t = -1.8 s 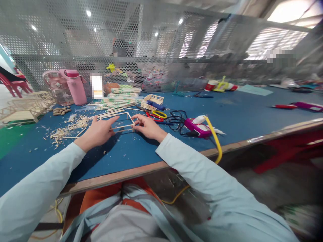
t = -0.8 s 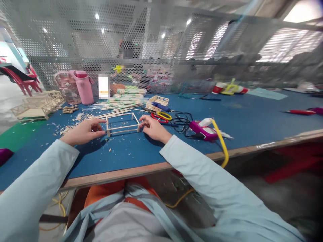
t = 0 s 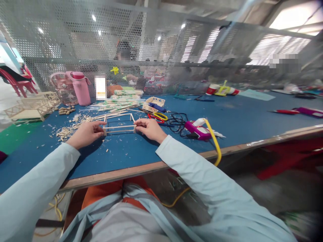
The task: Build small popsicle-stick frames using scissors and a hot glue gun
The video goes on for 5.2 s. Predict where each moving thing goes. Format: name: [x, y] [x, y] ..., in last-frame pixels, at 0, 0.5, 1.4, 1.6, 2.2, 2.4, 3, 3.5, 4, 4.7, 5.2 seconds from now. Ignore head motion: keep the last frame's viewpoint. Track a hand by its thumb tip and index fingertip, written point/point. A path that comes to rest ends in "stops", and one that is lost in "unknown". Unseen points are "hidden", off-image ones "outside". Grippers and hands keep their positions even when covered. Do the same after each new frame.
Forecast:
wooden stick box frame: [120, 124] [120, 124] [120, 121] [121, 120] [124, 121] [124, 120] [125, 119] [126, 119] [118, 121] stops
left hand: [106, 134]/[107, 125] [106, 133]/[107, 124] [108, 123]/[105, 119] [107, 123]/[106, 119] [113, 130]/[111, 120] [113, 128]/[112, 119] [113, 129]/[113, 120] [115, 130]/[113, 122] [107, 129]/[108, 123] [104, 131]/[105, 119] [104, 130]/[104, 117]
right hand: [136, 129]/[133, 126] [137, 128]/[133, 125] [139, 125]/[136, 125] [139, 124]/[136, 124] [143, 123]/[140, 117] [125, 129]/[120, 125] [116, 128]/[116, 129] [116, 129]/[116, 129] [145, 118]/[142, 113] [130, 130]/[130, 128] [129, 129]/[129, 129]

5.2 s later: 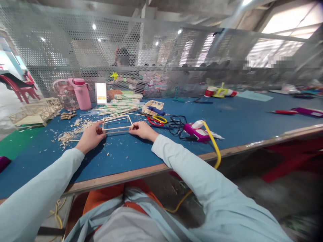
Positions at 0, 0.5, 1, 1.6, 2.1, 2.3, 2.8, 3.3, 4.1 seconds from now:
left hand: [105, 134]/[105, 121] [106, 134]/[105, 121] [92, 126]/[94, 121] [85, 118]/[87, 125] [109, 117]/[109, 117] [107, 119]/[107, 119] [109, 123]/[108, 125] [110, 125]/[108, 130] [110, 127]/[110, 128]
right hand: [129, 132]/[130, 132] [130, 133]/[130, 132] [142, 125]/[139, 119] [145, 112]/[142, 117] [143, 118]/[146, 119] [145, 115]/[148, 118] [142, 117]/[143, 120] [146, 120]/[146, 120] [128, 129]/[126, 128]

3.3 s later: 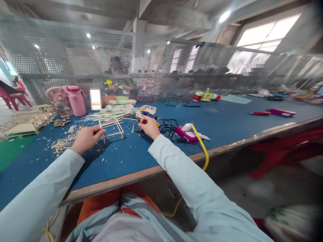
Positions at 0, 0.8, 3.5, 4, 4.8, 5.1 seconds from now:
small blue glue gun: [149, 116] [149, 116] [149, 116] [149, 116] [148, 114] [151, 108]
left hand: [105, 130]/[103, 135] [104, 132]/[104, 133] [71, 132]/[70, 130] [86, 127]/[87, 125] [89, 127]/[89, 127] [90, 128]/[91, 126]
right hand: [139, 124]/[139, 124] [122, 134]/[120, 133] [130, 120]/[128, 120] [129, 119]/[126, 119] [147, 117]/[152, 116] [154, 112]/[154, 112]

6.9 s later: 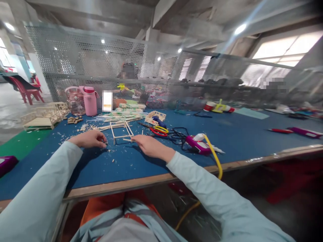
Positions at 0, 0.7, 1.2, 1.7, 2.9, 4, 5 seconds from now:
thin wooden stick: [127, 140] [126, 146] [127, 148] [126, 146] [123, 146] [126, 142] [125, 142]
left hand: [106, 145]/[105, 143] [81, 146]/[83, 145] [81, 144]/[81, 148] [121, 148]/[121, 151] [102, 136]/[102, 138] [103, 138]/[107, 134] [114, 143]/[112, 144]
right hand: [137, 143]/[130, 141] [135, 145]/[132, 146] [140, 144]/[138, 146] [129, 147]/[128, 146] [134, 145]/[134, 143] [138, 141]/[138, 143] [136, 141]/[136, 142]

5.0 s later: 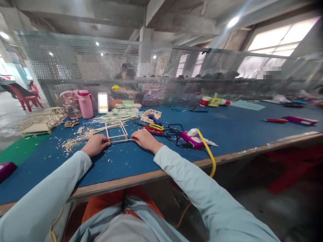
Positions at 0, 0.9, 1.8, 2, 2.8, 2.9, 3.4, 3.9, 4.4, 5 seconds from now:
thin wooden stick: [122, 141] [120, 142] [127, 137] [132, 128] [147, 127] [150, 131] [128, 118] [134, 122] [132, 125] hidden
dark blue-handled cutters: hidden hidden hidden [146, 129] [148, 130] [148, 133] [148, 133] [136, 136] [135, 138] [149, 134]
left hand: [111, 143]/[109, 144] [111, 143]/[111, 145] [125, 141]/[125, 146] [123, 136]/[123, 143] [140, 137]/[139, 145] [140, 139]/[140, 148] [126, 128]/[127, 134] [129, 133]/[130, 139] [131, 134]/[130, 143] [133, 139]/[125, 149]
right hand: [132, 140]/[133, 140] [127, 140]/[128, 141] [130, 136]/[129, 135] [141, 132]/[146, 134] [144, 137]/[147, 131] [141, 146]/[139, 132] [151, 144]/[142, 131] [143, 145]/[135, 138] [141, 145]/[136, 137] [148, 139]/[152, 137]

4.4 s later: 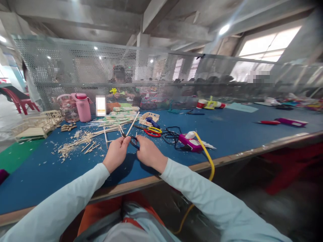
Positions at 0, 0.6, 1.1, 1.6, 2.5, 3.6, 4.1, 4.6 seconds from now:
thin wooden stick: [130, 128] hidden hidden [120, 132] [119, 144] [122, 121] [122, 122] [117, 118]
dark blue-handled cutters: [134, 142] [148, 138] [149, 140] [153, 143] stops
red and yellow scissors: [152, 132] [152, 132] [152, 132] [152, 132] [147, 131] [130, 129] stops
left hand: [130, 137]/[128, 147] [132, 143]/[124, 153] [126, 142]/[129, 129] [121, 135]/[124, 134] [123, 137]/[122, 138] [123, 124]/[125, 121] [121, 125]/[125, 121] [118, 118]/[119, 121]
right hand: [140, 149]/[134, 141] [146, 142]/[150, 140] [130, 146]/[124, 141] [154, 128]/[153, 131] [150, 133]/[146, 127] [127, 133]/[124, 130] [128, 134]/[123, 132] [130, 130]/[125, 130]

